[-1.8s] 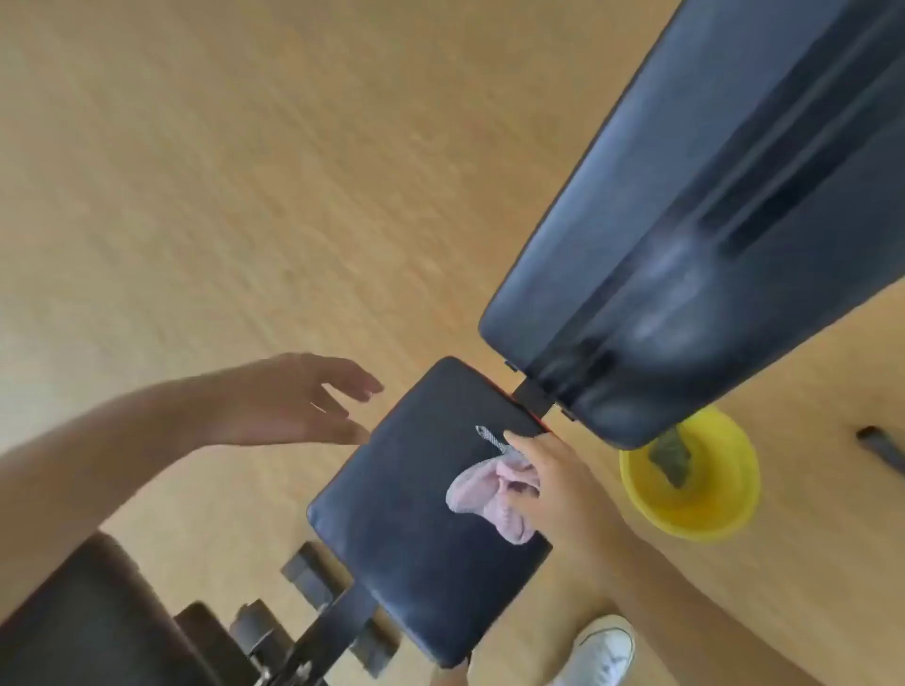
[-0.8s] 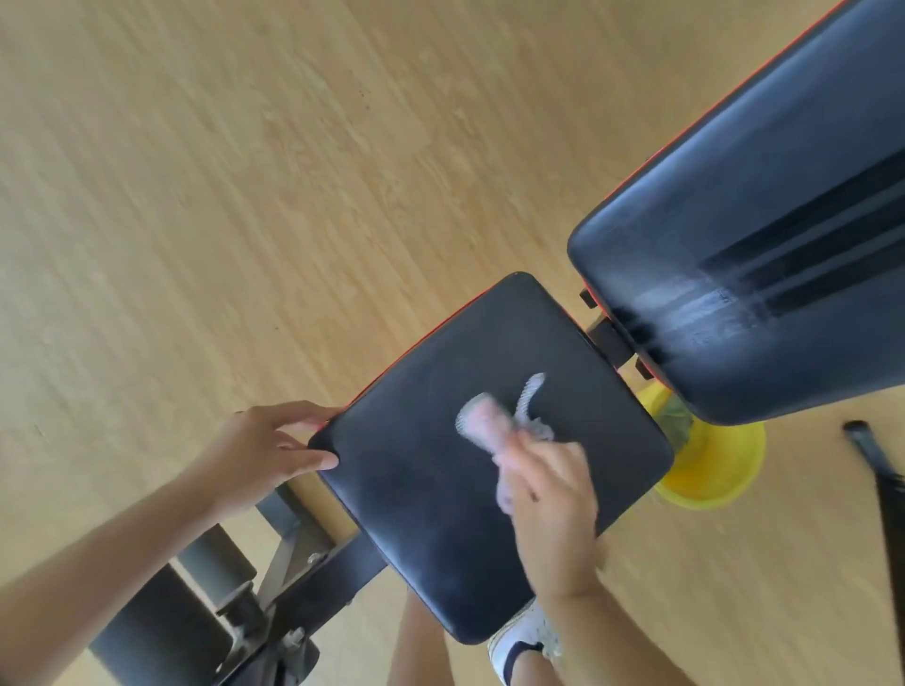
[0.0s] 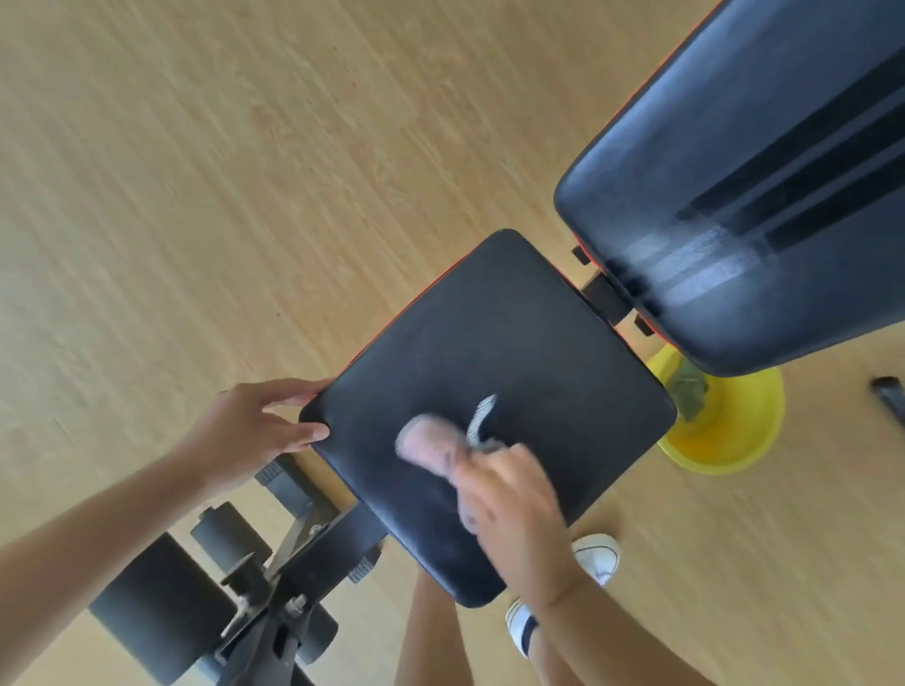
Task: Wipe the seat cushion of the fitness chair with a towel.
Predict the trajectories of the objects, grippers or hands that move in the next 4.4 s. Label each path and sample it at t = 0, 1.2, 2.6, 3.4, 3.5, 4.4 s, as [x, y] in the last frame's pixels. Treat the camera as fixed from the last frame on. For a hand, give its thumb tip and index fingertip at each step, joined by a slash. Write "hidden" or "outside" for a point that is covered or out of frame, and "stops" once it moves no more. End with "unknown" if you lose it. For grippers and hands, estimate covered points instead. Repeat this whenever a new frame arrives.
pink towel: [447, 453] [459, 289] [396, 319] [583, 314] [545, 274] [595, 315]
left hand: [324, 433]/[336, 391] [326, 431]/[321, 378] [323, 427]/[320, 423] [320, 435]/[319, 433] stops
right hand: [459, 465]/[475, 508] [484, 326]/[469, 338] [389, 345]/[406, 320] [568, 320]/[627, 342] [529, 280]/[585, 297] [585, 309]/[623, 340]

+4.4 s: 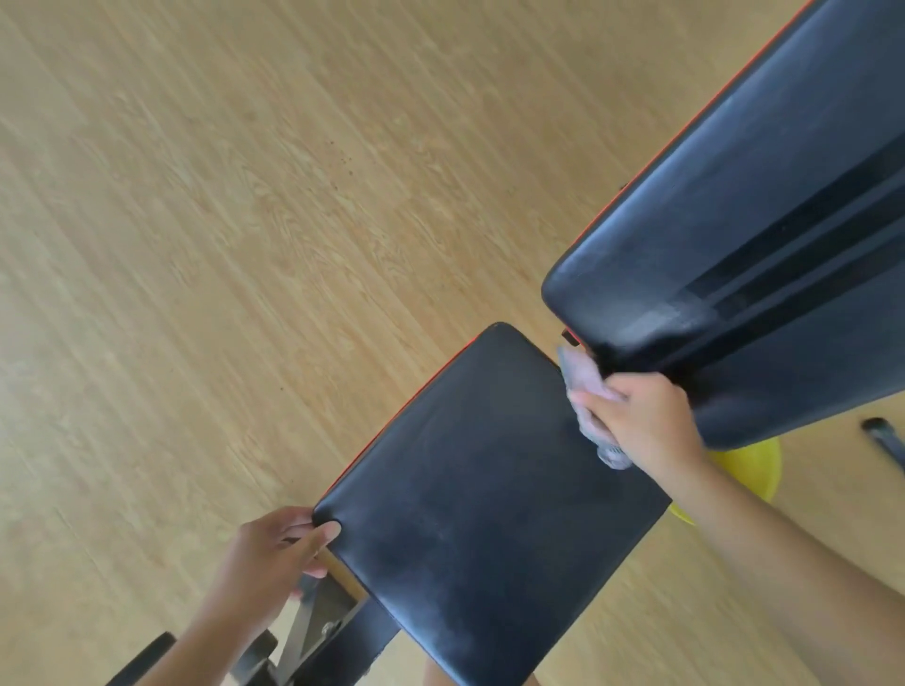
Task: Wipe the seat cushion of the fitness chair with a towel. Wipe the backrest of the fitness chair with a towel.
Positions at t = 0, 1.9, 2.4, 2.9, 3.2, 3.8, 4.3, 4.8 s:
pink towel: [588, 402] outside outside outside [457, 555] [717, 450] outside outside
left hand: [331, 526]/[327, 525] [333, 519]/[327, 519] [336, 520]/[330, 521] [332, 522]/[328, 524] [331, 523]/[322, 514] [724, 439]/[707, 352] outside outside
right hand: [578, 396]/[616, 425] outside [440, 653]/[442, 678] [519, 667]/outside [479, 518]/[478, 535] [754, 439]/[750, 444] outside outside

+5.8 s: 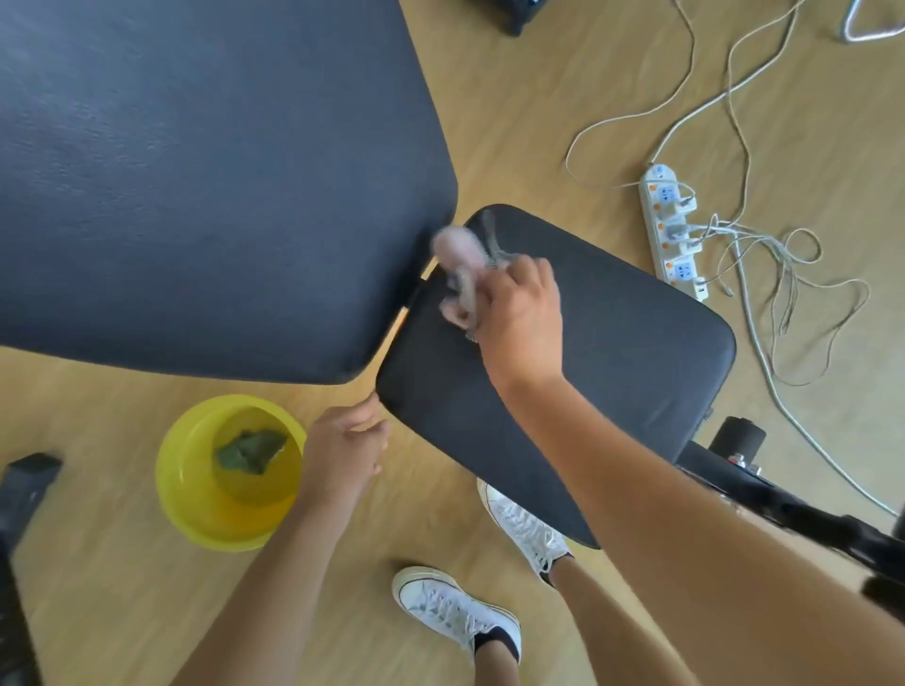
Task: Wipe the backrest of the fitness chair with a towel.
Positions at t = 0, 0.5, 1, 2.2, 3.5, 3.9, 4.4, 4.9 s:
pink towel: [465, 276] [547, 269] [641, 355] [484, 441] [635, 276] [536, 226] [541, 245] [638, 491]
left hand: [380, 421]/[379, 394] [396, 376]/[393, 402] [408, 384]/[389, 393] [412, 388]/[392, 404] [408, 391]/[383, 397] [412, 393]/[385, 399] [411, 392]/[386, 400] [407, 391]/[377, 416]
right hand: [480, 294]/[481, 310] [565, 295]/[563, 293] [648, 377]/[652, 372] [526, 432]/[520, 427] [650, 291]/[641, 301] [552, 215]/[575, 237] [527, 231]/[570, 245] [643, 476]/[661, 530]

